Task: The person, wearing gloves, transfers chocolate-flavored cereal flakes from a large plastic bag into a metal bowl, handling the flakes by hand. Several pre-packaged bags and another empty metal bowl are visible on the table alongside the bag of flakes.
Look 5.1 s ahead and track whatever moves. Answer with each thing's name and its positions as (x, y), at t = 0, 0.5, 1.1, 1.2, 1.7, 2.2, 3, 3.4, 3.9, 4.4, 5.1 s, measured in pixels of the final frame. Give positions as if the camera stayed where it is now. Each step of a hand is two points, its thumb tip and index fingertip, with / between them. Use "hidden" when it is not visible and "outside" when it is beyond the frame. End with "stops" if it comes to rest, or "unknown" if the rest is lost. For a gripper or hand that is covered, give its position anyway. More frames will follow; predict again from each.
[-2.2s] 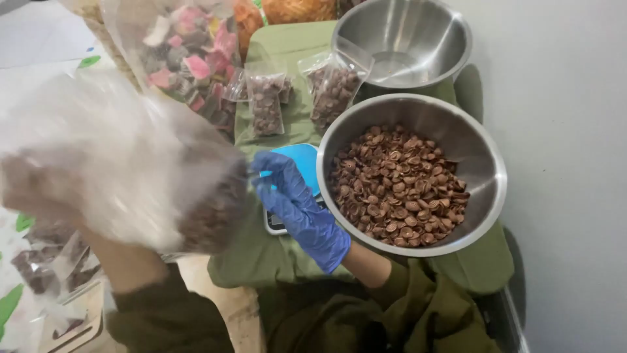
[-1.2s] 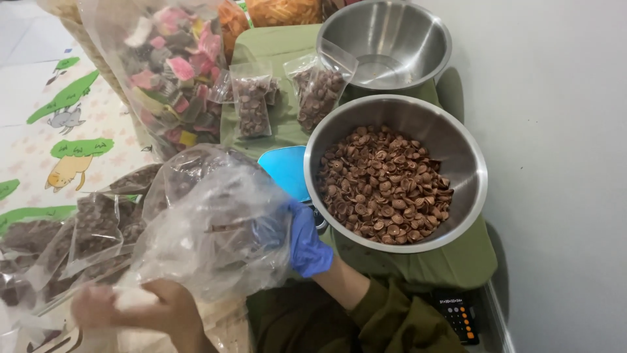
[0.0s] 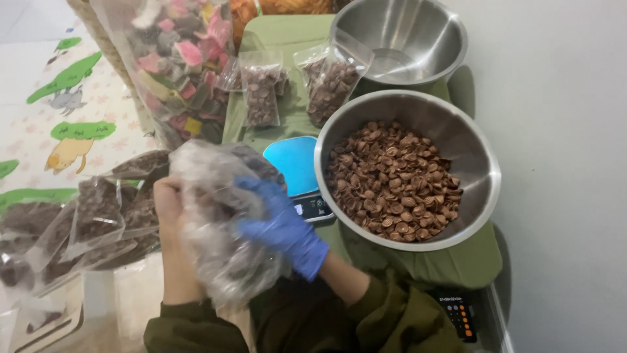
large clear plastic bag of chocolate flakes: (227, 216) (233, 211) (243, 219) (242, 223) (233, 209) (228, 228) (228, 220) (234, 222) (222, 226) (233, 228) (242, 225)
left hand: (231, 168)/(200, 141) (256, 240)/(205, 203) (212, 262)/(208, 243) (230, 252)/(206, 241) (274, 243)/(246, 240) (200, 249)/(194, 228) (228, 229)/(190, 202) (204, 198)/(211, 173) (180, 192)/(181, 178) (243, 250)/(221, 223) (226, 241)/(161, 208)
right hand: (233, 229)/(238, 172) (283, 216)/(268, 196) (287, 211)/(285, 195) (284, 217)/(290, 193) (271, 227)/(275, 198) (268, 235)/(268, 219) (235, 190)/(247, 161) (261, 185)/(242, 169) (249, 193)/(233, 167) (247, 264)/(247, 186) (253, 254)/(251, 196)

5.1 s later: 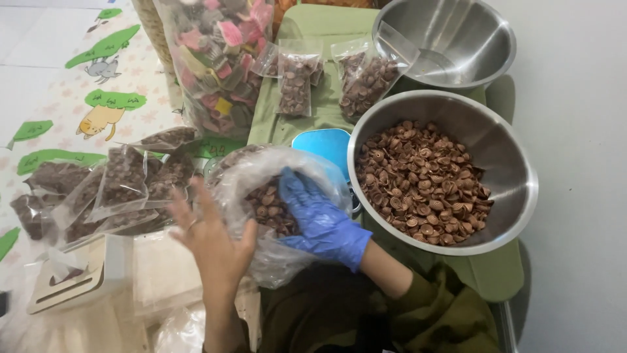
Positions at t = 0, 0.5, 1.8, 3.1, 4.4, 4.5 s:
handful of chocolate flakes: hidden hidden (280, 188) (427, 187) hidden hidden
left hand: (252, 221)/(196, 181) (262, 218)/(242, 172) (257, 214)/(251, 186) stops
right hand: (276, 238)/(282, 180) (267, 234)/(271, 173) (281, 222)/(262, 197) (413, 182)/(419, 170) (289, 223)/(281, 182) (271, 218)/(256, 185)

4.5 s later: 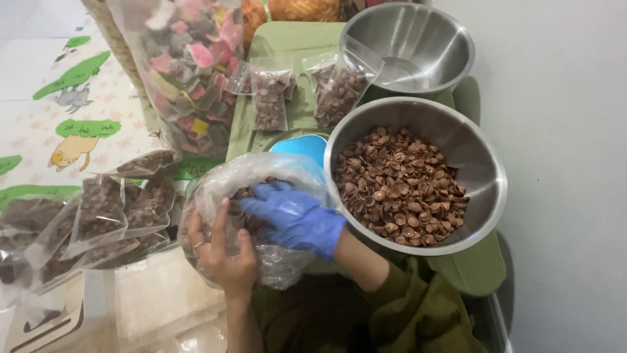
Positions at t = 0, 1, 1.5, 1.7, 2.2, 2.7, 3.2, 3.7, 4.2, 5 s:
handful of chocolate flakes: hidden hidden hidden (261, 208) (291, 192) (397, 181) hidden hidden hidden hidden
left hand: (238, 229)/(223, 205) (239, 226)/(227, 207) (239, 226)/(227, 207) (239, 226)/(227, 207) (239, 227)/(226, 209) (237, 229)/(224, 209) (237, 229)/(225, 209) (238, 228)/(223, 208) (245, 234)/(221, 194) (214, 188)/(209, 178)
right hand: (251, 237)/(233, 204) (264, 233)/(242, 215) (270, 226)/(261, 214) (273, 214)/(262, 211) (294, 197)/(283, 188) (392, 187)/(391, 165) (340, 186)/(340, 170) (282, 205)/(280, 186) (255, 232)/(266, 169) (249, 232)/(261, 163)

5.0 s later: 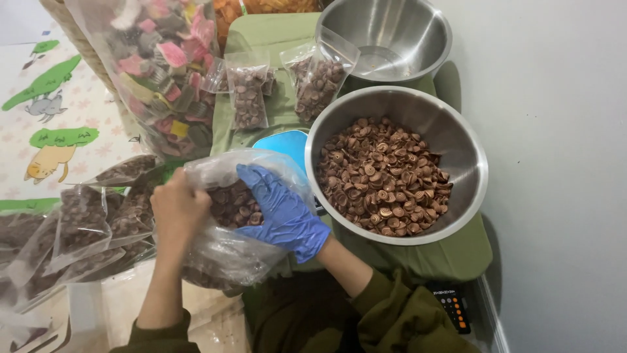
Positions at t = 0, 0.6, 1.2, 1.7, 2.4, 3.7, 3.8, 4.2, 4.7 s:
large clear plastic bag of chocolate flakes: (231, 214) (221, 217) (231, 220) (238, 223) (233, 232) (228, 223) (228, 224) (226, 219) (231, 228)
left hand: (195, 194)/(189, 185) (173, 198)/(170, 185) (216, 258)/(186, 237) (217, 278)/(210, 270) (200, 281)/(198, 284) (206, 190)/(212, 153) (198, 182)/(203, 159) (182, 183)/(192, 162) (214, 222)/(175, 194)
right hand: (231, 237)/(239, 166) (229, 279)/(215, 234) (247, 255)/(281, 219) (289, 248)/(286, 200) (287, 228)/(293, 197) (257, 162)/(240, 155) (257, 163)/(238, 156) (242, 173)/(224, 151) (260, 268)/(265, 188)

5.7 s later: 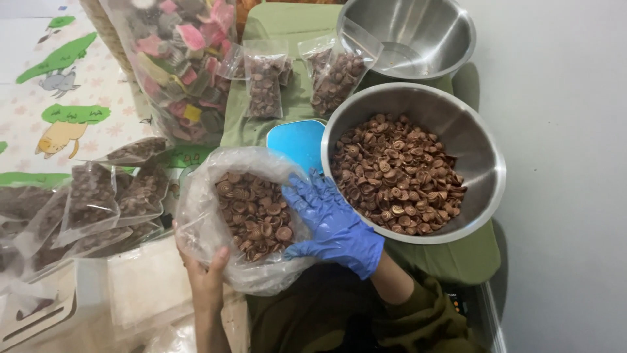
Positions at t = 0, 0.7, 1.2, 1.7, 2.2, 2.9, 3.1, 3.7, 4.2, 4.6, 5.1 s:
handful of chocolate flakes: hidden hidden hidden (248, 204) (248, 192) (391, 179) hidden hidden hidden hidden hidden
left hand: (227, 247)/(177, 222) (230, 248)/(188, 237) (227, 246)/(188, 231) stops
right hand: (286, 251)/(285, 186) (264, 243)/(222, 187) (262, 230)/(239, 213) (261, 222)/(249, 217) (247, 200)/(241, 201) (388, 185)/(381, 165) (384, 214)/(385, 183) (389, 237)/(407, 196) (266, 237)/(253, 194) (264, 238)/(222, 191) (255, 236)/(226, 201)

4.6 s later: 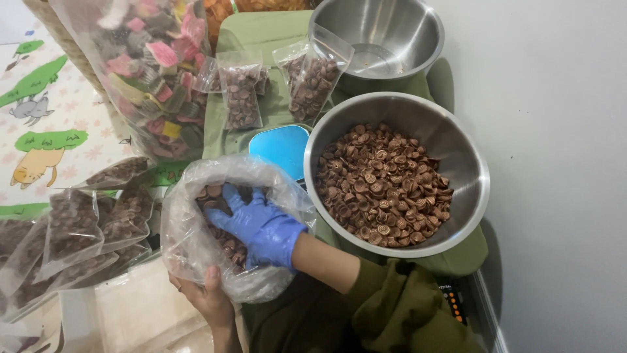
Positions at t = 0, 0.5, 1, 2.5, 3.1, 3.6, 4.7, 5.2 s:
right hand: (252, 253)/(204, 209) (243, 251)/(210, 219) (240, 242)/(224, 229) (327, 202)/(326, 173) (223, 255)/(211, 200) (246, 260)/(220, 228) (285, 189)/(274, 179) (343, 184)/(348, 152)

